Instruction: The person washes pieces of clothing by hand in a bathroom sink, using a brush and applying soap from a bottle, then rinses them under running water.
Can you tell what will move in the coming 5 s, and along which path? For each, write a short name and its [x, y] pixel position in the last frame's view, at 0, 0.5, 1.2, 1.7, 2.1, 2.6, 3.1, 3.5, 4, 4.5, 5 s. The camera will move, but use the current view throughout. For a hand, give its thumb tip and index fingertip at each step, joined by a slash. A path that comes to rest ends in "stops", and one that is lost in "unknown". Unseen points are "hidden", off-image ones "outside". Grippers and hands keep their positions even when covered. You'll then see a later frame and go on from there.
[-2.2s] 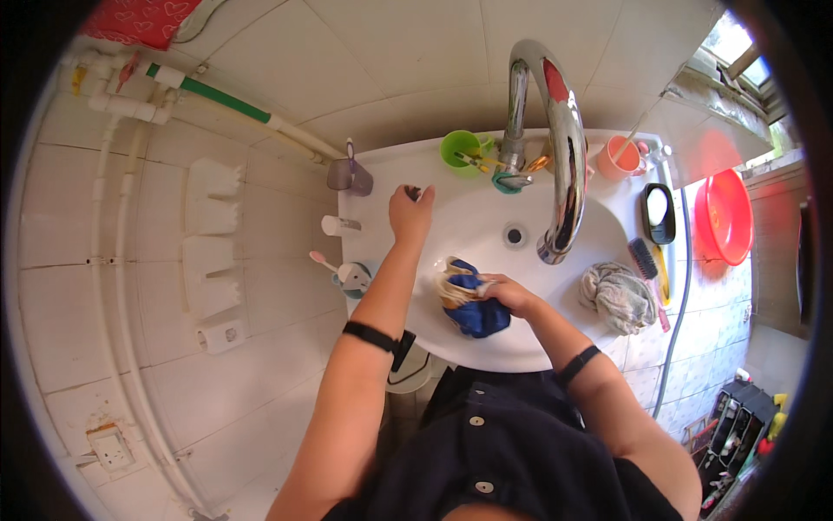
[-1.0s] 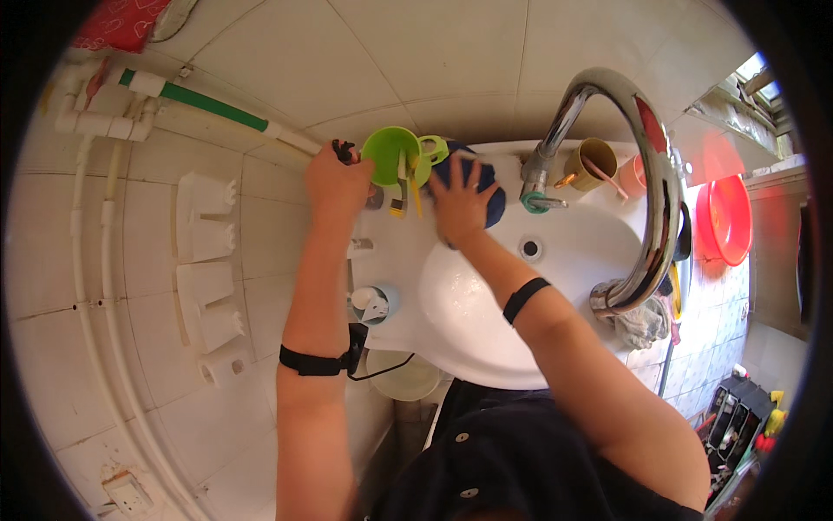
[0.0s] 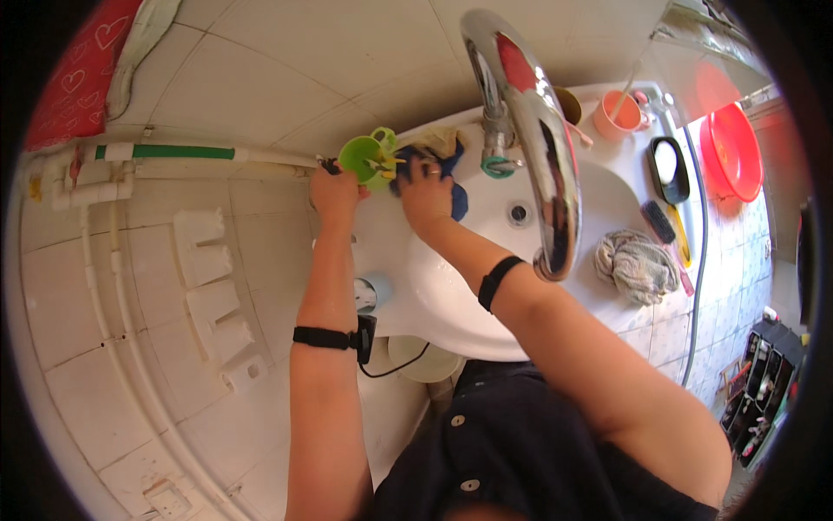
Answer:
blue and beige cloth: [433, 167] [471, 302] [521, 306] [521, 304] [524, 302] [520, 298] [519, 297] [517, 296] [518, 297] [520, 299] [446, 287]
green cup with toothbrushes: [364, 159] [384, 178] [384, 179] [384, 179] [390, 166] [487, 224] [434, 192] [402, 164] [401, 167] stops
small dark clip: [331, 165] [354, 178] [425, 274] [425, 199] [422, 184] [445, 220] [418, 200] [427, 184] [402, 162] hidden hidden
left hand: [351, 172]/[351, 174] [366, 184]/[367, 184] [434, 265]/[421, 260] [420, 217]/[415, 200] [408, 203]/[418, 176] [453, 221]/[449, 208] [433, 204]/[431, 192] [415, 193]/[422, 181] [396, 176]/[374, 154] [444, 260]/[431, 236] [376, 320]/[349, 306]
right hand: [424, 190]/[422, 174] [470, 324]/[452, 317] [536, 321]/[517, 314] [537, 319]/[520, 312] [539, 322]/[519, 313] [537, 320]/[518, 310] [536, 318]/[517, 307] [535, 318]/[515, 307] [536, 316]/[515, 306] [535, 318]/[515, 307] [447, 297]/[433, 275]

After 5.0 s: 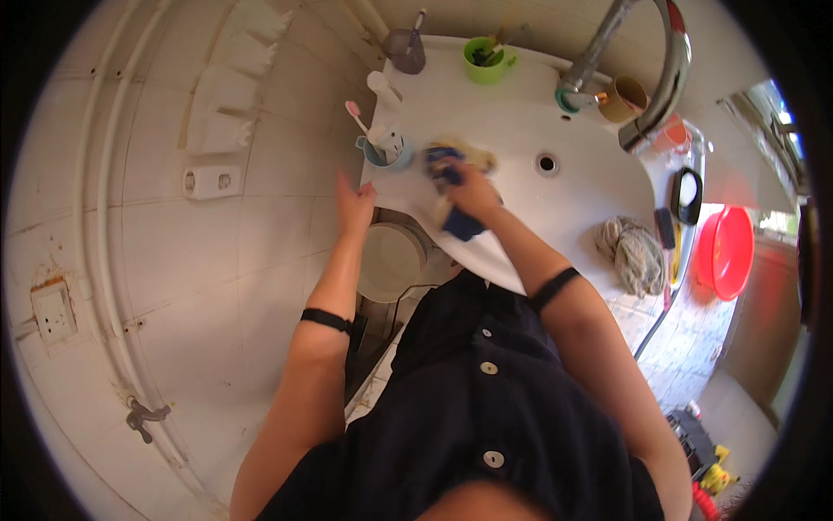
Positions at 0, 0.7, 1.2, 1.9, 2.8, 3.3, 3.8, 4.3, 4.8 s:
blue and beige cloth: [457, 185] [584, 261] [552, 220] [544, 190] [556, 179] [545, 172] [556, 164] [550, 170] [522, 174]
chrome faucet handle: [578, 99] [578, 99] [578, 99] [572, 95] [557, 98] stops
left hand: [370, 191]/[348, 168] [397, 177]/[359, 161] [523, 194]/[534, 201] [528, 237]/[512, 226] [543, 182]/[546, 146] [531, 151]/[548, 162] [536, 147]/[541, 153] [526, 163]/[538, 173] [521, 182]/[500, 163]
right hand: [454, 194]/[449, 169] [590, 292]/[581, 269] [563, 244]/[564, 212] [564, 119]/[571, 87] [555, 168]/[547, 157] [513, 188]/[517, 182] [536, 170]/[547, 159] [524, 184]/[529, 177] [647, 158]/[652, 141]

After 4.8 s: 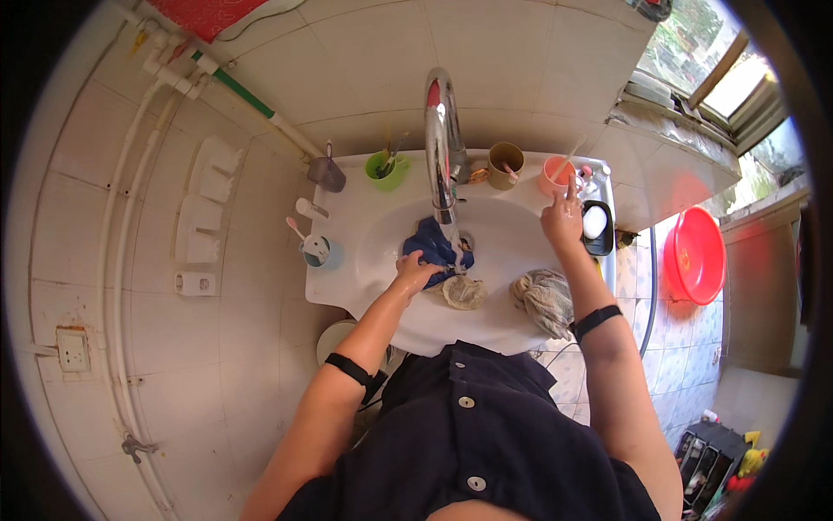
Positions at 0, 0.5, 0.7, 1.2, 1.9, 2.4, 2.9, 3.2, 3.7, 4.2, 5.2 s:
blue and beige cloth: [441, 258] [442, 259] [442, 259] [442, 259] [445, 255] [441, 261] [450, 268] [450, 267] [453, 266] [451, 267] [451, 284]
pink cup with toothbrush: [558, 176] [545, 171] stops
purple cup with toothbrush: [327, 173] [327, 173] [327, 173] [358, 164] stops
light blue cup with toothbrush and toothpaste: [321, 253] [321, 253] [321, 253] [321, 253] [321, 253] [321, 253] [321, 253] [319, 252] [364, 209] [334, 187] [336, 188]
left hand: [435, 265]/[420, 252] [406, 243]/[403, 230] [379, 200]/[369, 186] [377, 183]/[371, 177] [449, 290]/[441, 286] [439, 256]/[446, 261] [346, 286]/[333, 270] [332, 267]/[322, 263] [374, 230]/[367, 224] [356, 199]/[337, 193] [433, 275]/[446, 259]
right hand: [553, 211]/[556, 193] [527, 194]/[522, 174] [528, 213]/[525, 192] [505, 276]/[499, 263] [455, 312]/[458, 286] [450, 267]/[447, 258] [476, 298]/[477, 291] [475, 303]/[480, 294] [479, 303]/[483, 295] [477, 303]/[480, 295] [479, 243]/[477, 246]

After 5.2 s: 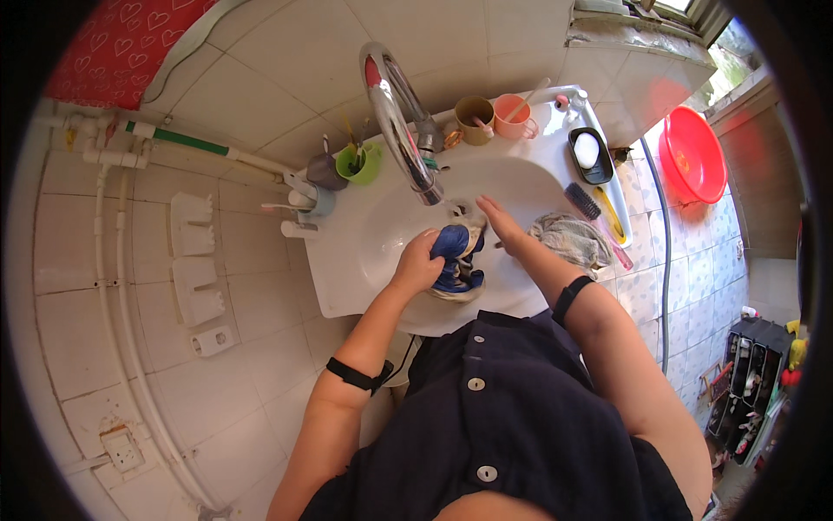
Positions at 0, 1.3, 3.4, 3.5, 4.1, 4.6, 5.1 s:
blue and beige cloth: [457, 260] [440, 224] [449, 213] [446, 213] [451, 235] [437, 237] [430, 235]
left hand: [436, 257]/[445, 236] [415, 192]/[428, 195] [418, 219]/[402, 212] [422, 219]/[412, 217] [441, 224]/[456, 219] [434, 232]/[458, 246] [397, 236]/[411, 233]
right hand: [473, 207]/[473, 210] [460, 192]/[451, 198] [460, 204]/[448, 183] [454, 210]/[442, 188] [444, 213]/[454, 204] [447, 211]/[458, 197] [450, 187]/[457, 182]

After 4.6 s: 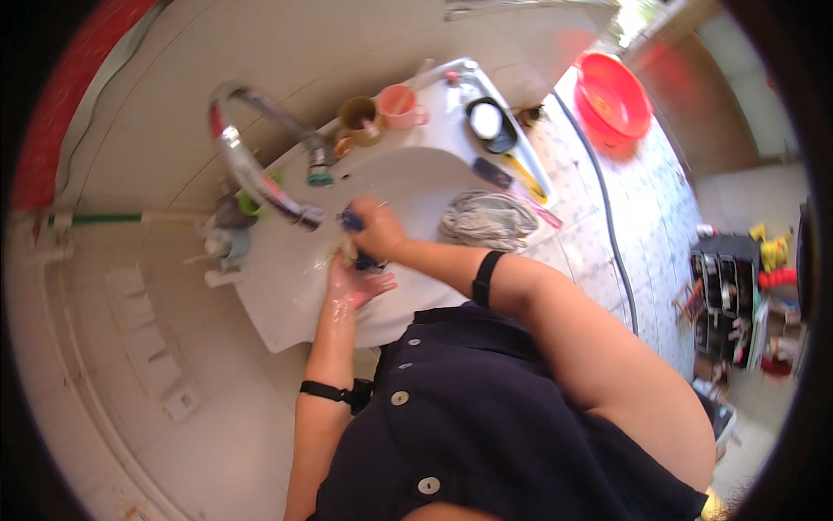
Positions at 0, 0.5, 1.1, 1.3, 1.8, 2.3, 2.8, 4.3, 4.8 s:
blue and beige cloth: [361, 244] [356, 243] [348, 239] [370, 226] [380, 261] [382, 288] [299, 316] [272, 325] [272, 325]
gray cloth: [488, 220] [488, 220] [488, 220] [488, 220] [488, 220] [488, 220] [488, 220] [385, 241] [367, 232]
left hand: [357, 239]/[387, 246] [325, 250]/[338, 244] [322, 241]/[346, 233] [336, 228]/[334, 219] [409, 278]/[409, 279] [435, 302]/[429, 302] [288, 298]/[273, 298] [378, 248]/[380, 225] [344, 221]/[356, 218]
right hand: [365, 216]/[373, 199] [361, 192]/[369, 185] [322, 274]/[312, 241] [369, 197]/[369, 194] [337, 264]/[332, 264] [365, 280]/[367, 281] [420, 239]/[421, 228] [418, 218]/[414, 215] [351, 253]/[344, 224]

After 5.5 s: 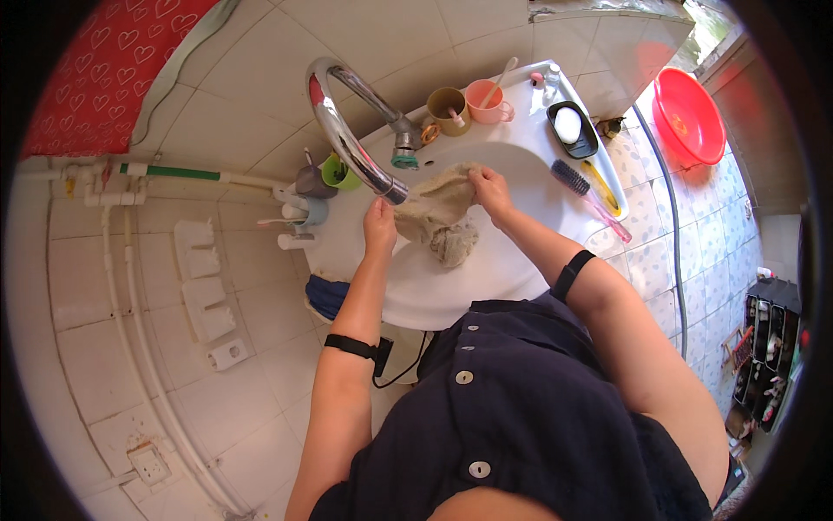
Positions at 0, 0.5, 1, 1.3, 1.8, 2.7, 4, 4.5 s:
gray cloth: [439, 212] [450, 232] [448, 231] [444, 228] [457, 219] [455, 211] [451, 214] [460, 214]
left hand: [389, 203]/[394, 200] [415, 216]/[414, 221] [422, 199]/[439, 200] [417, 203]/[435, 205] [415, 220]/[434, 209] [405, 205]/[420, 202] [410, 208]/[425, 211] [425, 209]/[425, 202]
right hand: [469, 168]/[465, 172] [421, 208]/[424, 204] [425, 194]/[430, 199] [428, 200]/[435, 202] [390, 262]/[393, 258] [399, 256]/[388, 230] [398, 241]/[400, 224] [458, 203]/[453, 186]

